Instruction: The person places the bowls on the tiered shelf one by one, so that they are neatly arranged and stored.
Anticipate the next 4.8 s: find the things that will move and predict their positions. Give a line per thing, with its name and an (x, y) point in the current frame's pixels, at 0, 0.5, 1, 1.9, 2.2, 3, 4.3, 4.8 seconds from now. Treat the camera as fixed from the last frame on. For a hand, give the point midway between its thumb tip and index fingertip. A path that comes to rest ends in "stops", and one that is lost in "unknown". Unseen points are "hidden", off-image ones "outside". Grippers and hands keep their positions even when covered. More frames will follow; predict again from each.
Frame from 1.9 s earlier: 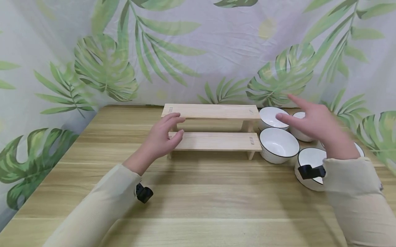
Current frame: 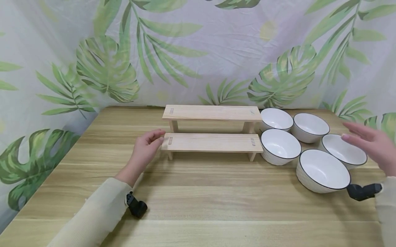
white bowl with black rim: (343, 152) (343, 152) (343, 152) (340, 150) (341, 150) (342, 149) (351, 135) (337, 124)
right hand: (333, 128) (333, 137) (332, 142) (327, 141) (327, 141) (328, 142) (336, 124) (319, 113)

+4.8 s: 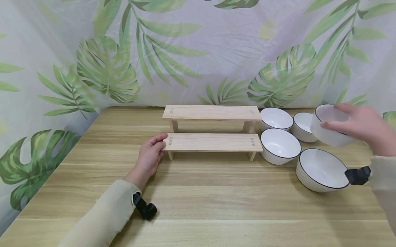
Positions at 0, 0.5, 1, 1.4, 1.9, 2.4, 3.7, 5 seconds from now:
white bowl with black rim: (334, 125) (313, 117) (292, 112) (273, 109) (251, 108) (233, 105) (185, 95) (171, 103)
right hand: (319, 113) (298, 106) (275, 102) (257, 99) (235, 99) (217, 98) (170, 95) (155, 100)

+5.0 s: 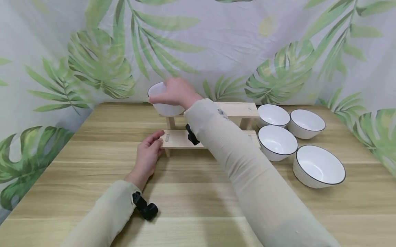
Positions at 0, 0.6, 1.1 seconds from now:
right hand: (151, 96) (147, 80) (149, 71)

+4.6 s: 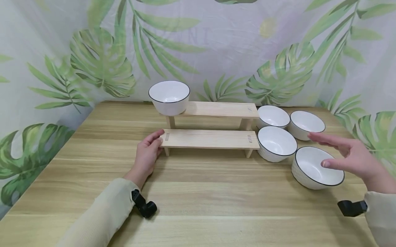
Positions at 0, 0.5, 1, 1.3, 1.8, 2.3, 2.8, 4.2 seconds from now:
white bowl with black rim: (317, 168) (317, 168) (316, 168) (316, 168) (316, 168) (316, 168) (318, 165) (316, 139)
right hand: (306, 149) (301, 155) (295, 162) (293, 162) (293, 164) (293, 164) (297, 161) (294, 132)

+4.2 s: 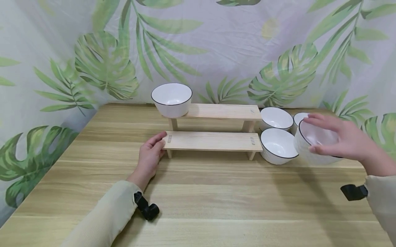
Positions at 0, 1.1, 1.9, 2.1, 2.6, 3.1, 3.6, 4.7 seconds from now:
white bowl with black rim: (320, 141) (285, 116) (257, 109) (251, 107) (238, 105) (225, 101) (215, 101) (212, 102)
right hand: (297, 134) (262, 109) (235, 101) (229, 99) (215, 97) (203, 94) (193, 93) (191, 94)

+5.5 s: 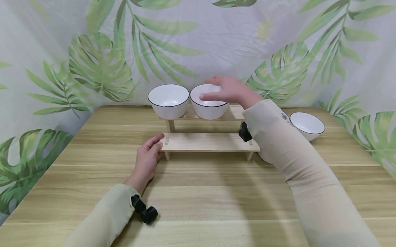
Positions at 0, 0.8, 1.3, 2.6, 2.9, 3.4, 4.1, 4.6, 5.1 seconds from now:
right hand: (196, 89) (225, 83) (245, 82) (283, 98) (287, 106) (292, 115) (291, 119) (292, 121) (294, 124)

